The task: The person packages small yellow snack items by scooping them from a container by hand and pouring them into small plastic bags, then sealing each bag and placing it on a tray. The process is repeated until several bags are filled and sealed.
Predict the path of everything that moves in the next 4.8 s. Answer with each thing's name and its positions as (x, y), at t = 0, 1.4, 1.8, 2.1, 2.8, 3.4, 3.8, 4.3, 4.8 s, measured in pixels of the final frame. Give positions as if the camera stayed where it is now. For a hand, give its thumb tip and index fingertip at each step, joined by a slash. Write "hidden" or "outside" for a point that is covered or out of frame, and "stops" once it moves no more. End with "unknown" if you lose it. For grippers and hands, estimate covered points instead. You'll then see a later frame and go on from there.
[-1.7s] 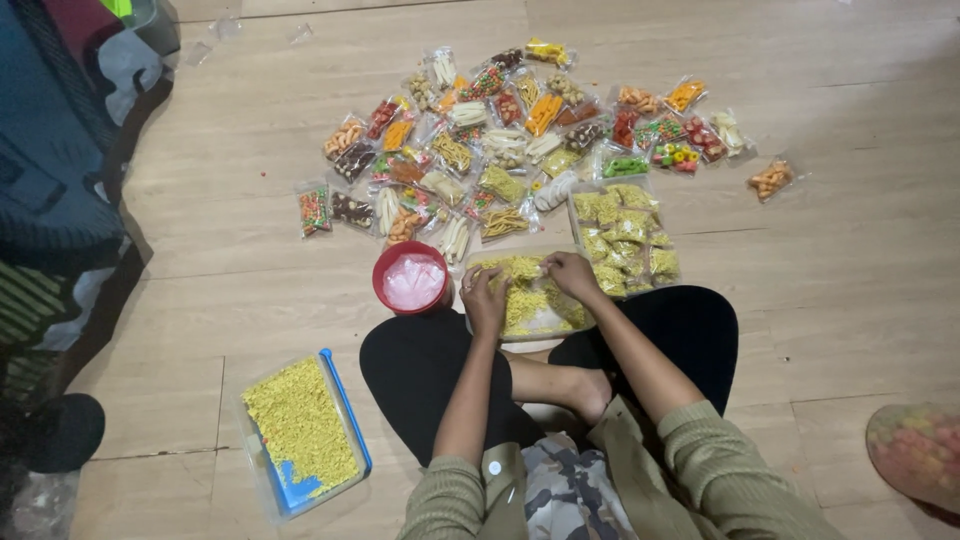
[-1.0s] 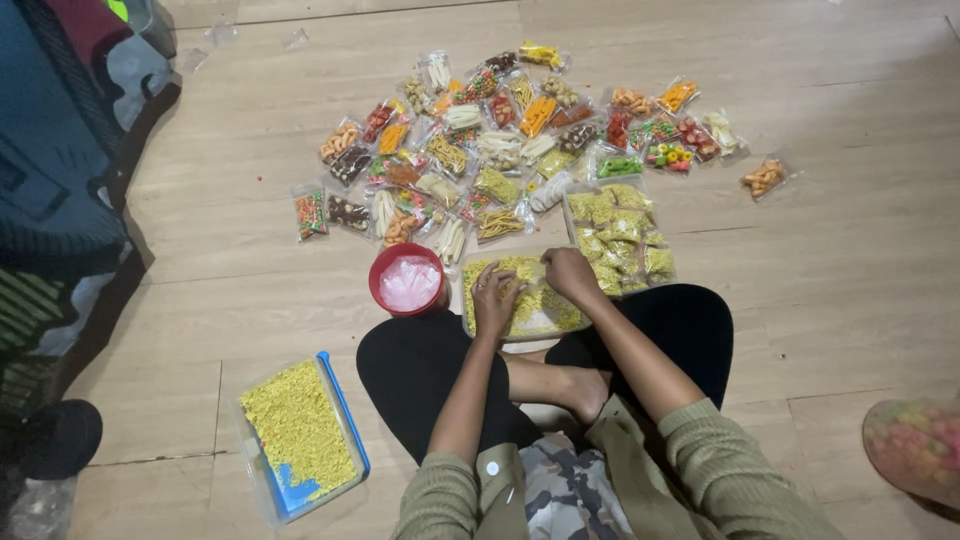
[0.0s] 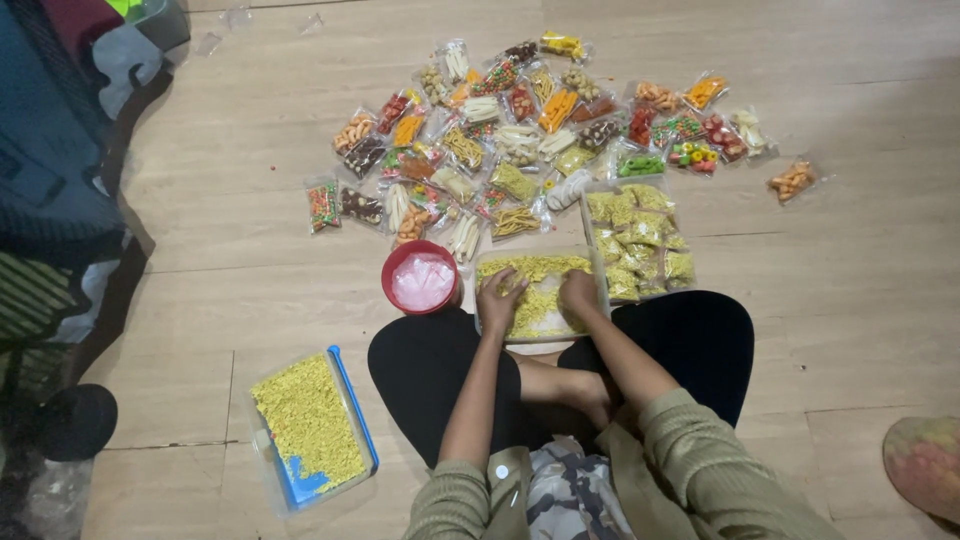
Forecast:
left hand: (531, 282)/(513, 269) (544, 300)/(524, 273) (546, 302)/(527, 277) (547, 300)/(528, 276) (540, 291)/(520, 274) (536, 285)/(506, 279) (534, 286)/(509, 274) (545, 295)/(517, 274) (546, 297)/(518, 274)
right hand: (566, 284)/(562, 281) (559, 271)/(555, 267) (560, 274)/(555, 273) (558, 270)/(554, 270) (575, 304)/(578, 305) (550, 299)/(543, 300) (560, 269)/(554, 268) (553, 272)/(549, 274) (543, 291)/(540, 281)

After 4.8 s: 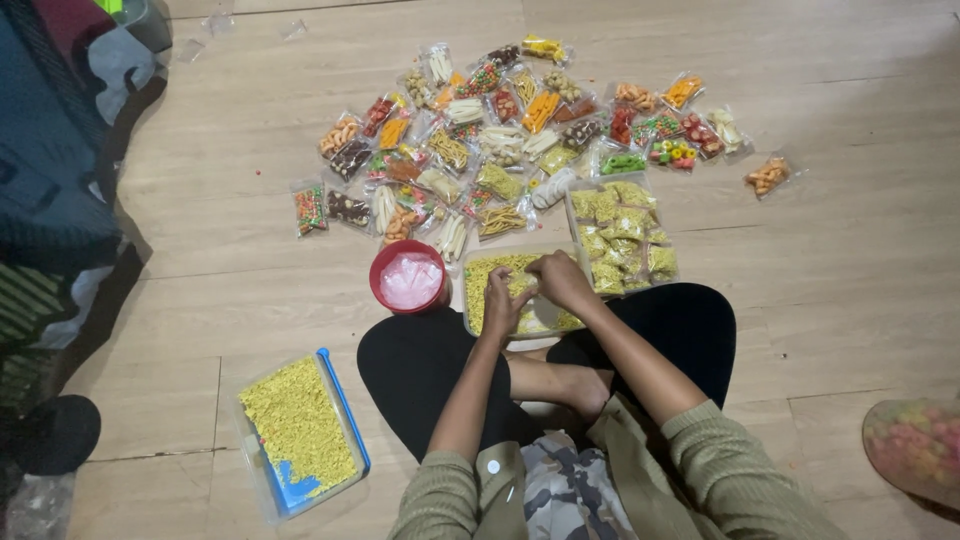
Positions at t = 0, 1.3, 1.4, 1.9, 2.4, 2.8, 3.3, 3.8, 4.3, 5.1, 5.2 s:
small clear plastic snack bag: (521, 282) (526, 278) (527, 278) (526, 276) (525, 280) (522, 284) (531, 299) (537, 307) stops
left hand: (537, 292)/(509, 271) (525, 280)/(520, 273) (523, 279)/(520, 272) (522, 279)/(519, 272) (520, 279)/(519, 274) (501, 268)/(497, 270) (528, 288)/(524, 290) (536, 304)/(530, 299) stops
right hand: (534, 287)/(531, 278) (545, 262)/(536, 260) (547, 262)/(536, 259) (547, 257)/(536, 255) (544, 265)/(532, 265) (555, 284)/(547, 272) (541, 298)/(540, 292) stops

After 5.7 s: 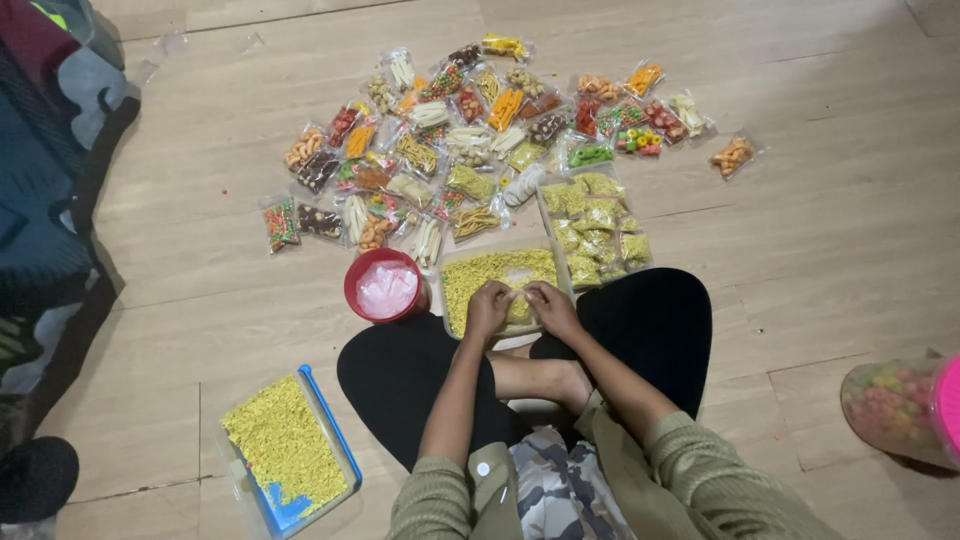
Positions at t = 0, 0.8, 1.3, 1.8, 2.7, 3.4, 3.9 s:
small clear plastic snack bag: (519, 306) (520, 299) (518, 296) (521, 292) (625, 240) (618, 229) (614, 220)
left hand: (514, 297)/(510, 296) (528, 316)/(517, 302) (528, 311)/(517, 297) (528, 306)/(518, 291) (506, 290)/(503, 286) (505, 291)/(504, 288) (468, 278)/(460, 267)
right hand: (527, 297)/(523, 288) (524, 300)/(531, 286) (526, 298)/(532, 286) (527, 296)/(537, 290) (637, 231)/(645, 219) (610, 235)/(625, 216) (543, 288)/(549, 289)

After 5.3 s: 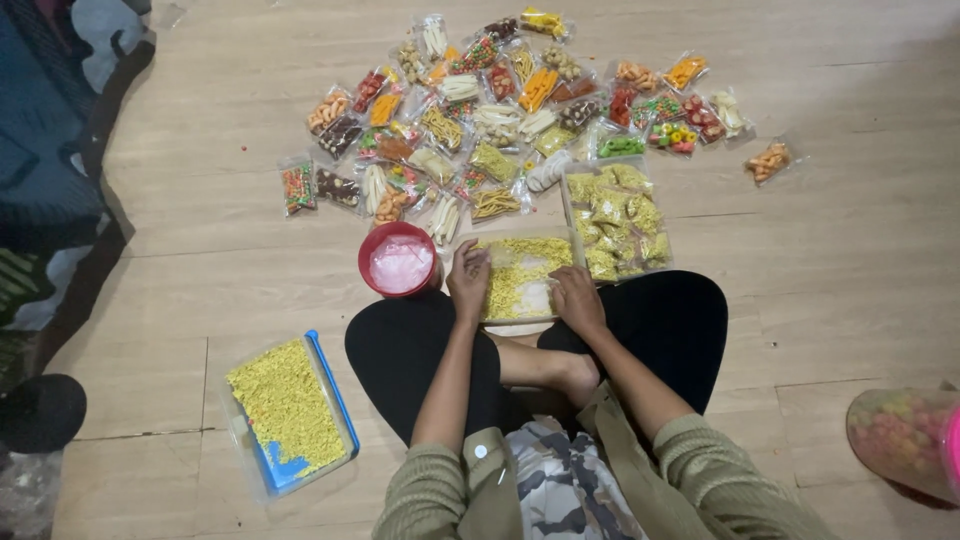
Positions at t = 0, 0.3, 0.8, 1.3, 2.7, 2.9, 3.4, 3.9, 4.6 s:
left hand: (490, 260)/(476, 241) (432, 246)/(411, 241) (440, 239)/(425, 242) (500, 265)/(497, 260) (475, 259)/(484, 252) (403, 252)/(406, 239) (417, 274)/(409, 274) (410, 269)/(407, 263) (413, 241)/(400, 247)
right hand: (553, 289)/(549, 275) (552, 289)/(548, 276) (552, 290)/(548, 280) (553, 289)/(549, 280) (540, 263)/(540, 254) (547, 276)/(544, 267) (547, 291)/(537, 281) stops

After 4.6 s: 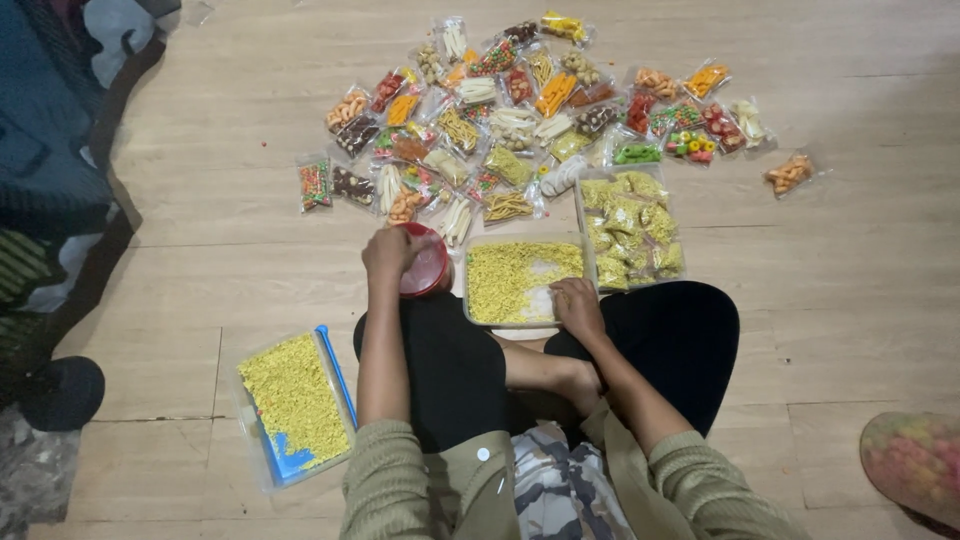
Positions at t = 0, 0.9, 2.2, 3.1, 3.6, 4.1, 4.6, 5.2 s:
small clear plastic snack bag: (420, 255) (531, 275) (516, 267) (500, 262) (504, 263) (536, 256) (558, 262) (510, 261)
left hand: (424, 244)/(412, 249) (518, 264)/(515, 261) (520, 265)/(513, 241) (510, 253)/(492, 235) (513, 259)/(501, 237) (522, 274)/(514, 244) (559, 267)/(546, 244) (510, 261)/(501, 242)
right hand: (557, 295)/(550, 288) (546, 276)/(547, 268) (557, 277)/(556, 272) (560, 267)/(561, 262) (530, 280)/(529, 281) (562, 250)/(562, 249) (579, 245)/(579, 242) (582, 270)/(580, 268)

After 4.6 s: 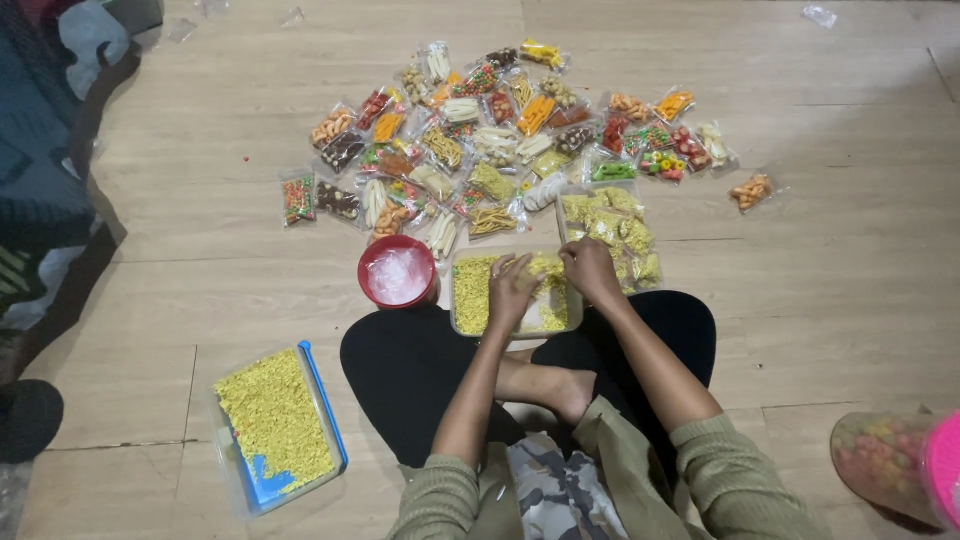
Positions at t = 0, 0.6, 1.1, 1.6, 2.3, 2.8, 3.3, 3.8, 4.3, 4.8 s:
small clear plastic snack bag: (543, 276) (496, 275) (486, 278) (490, 277) (540, 274) (541, 276) (534, 277) (493, 275) (486, 276) (512, 274)
left hand: (545, 281)/(532, 258) (496, 275)/(487, 257) (485, 281)/(480, 263) (488, 283)/(486, 264) (537, 288)/(528, 266) (536, 288)/(526, 269) (531, 287)/(516, 266) (502, 273)/(488, 253) (500, 279)/(479, 253) (504, 288)/(487, 260)
right hand: (563, 259)/(562, 257) (565, 284)/(563, 283) (522, 303)/(520, 302) (523, 294)/(520, 297) (561, 266)/(560, 267) (562, 264)/(561, 265) (561, 256)/(557, 253) (551, 293)/(555, 286) (511, 300)/(508, 300) (544, 276)/(541, 274)

